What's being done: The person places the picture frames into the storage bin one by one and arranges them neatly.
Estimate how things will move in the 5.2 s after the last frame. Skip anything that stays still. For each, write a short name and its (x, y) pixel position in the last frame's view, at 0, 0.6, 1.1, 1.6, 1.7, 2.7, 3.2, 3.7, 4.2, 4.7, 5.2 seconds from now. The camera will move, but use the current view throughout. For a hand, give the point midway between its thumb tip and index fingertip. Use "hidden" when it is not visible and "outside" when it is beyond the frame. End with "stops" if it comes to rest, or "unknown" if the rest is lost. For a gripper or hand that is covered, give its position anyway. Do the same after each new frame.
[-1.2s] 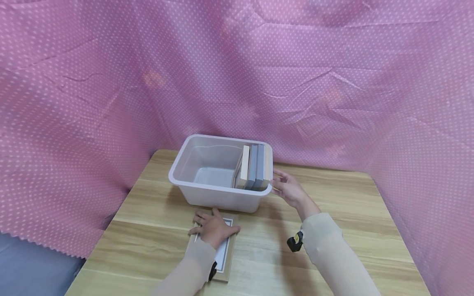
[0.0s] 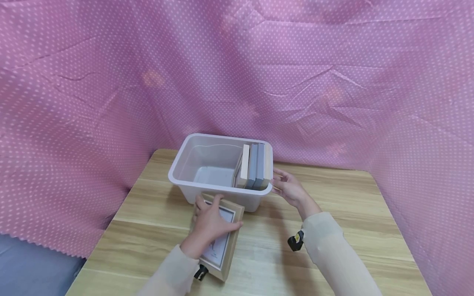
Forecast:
light wooden picture frame: (218, 236) (221, 229) (221, 215) (216, 193) (214, 187) (207, 147) (210, 140) (214, 151) (217, 156) (223, 162) (229, 165)
left hand: (229, 207) (231, 208) (231, 199) (226, 186) (224, 181) (216, 151) (217, 144) (218, 154) (220, 160) (225, 167) (229, 170)

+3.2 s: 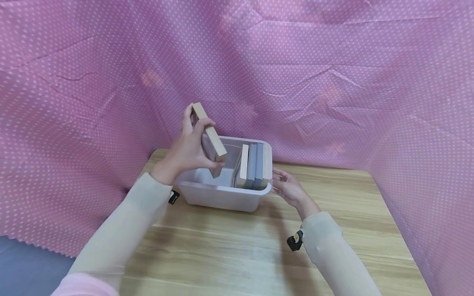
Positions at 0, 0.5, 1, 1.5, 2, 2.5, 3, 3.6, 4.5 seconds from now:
light wooden picture frame: (208, 141) (213, 151) (216, 157) (222, 162) (228, 166) (232, 164) (235, 165) stops
left hand: (216, 145) (217, 154) (218, 160) (224, 167) (228, 171) (232, 170) (234, 170) (235, 170) (232, 158)

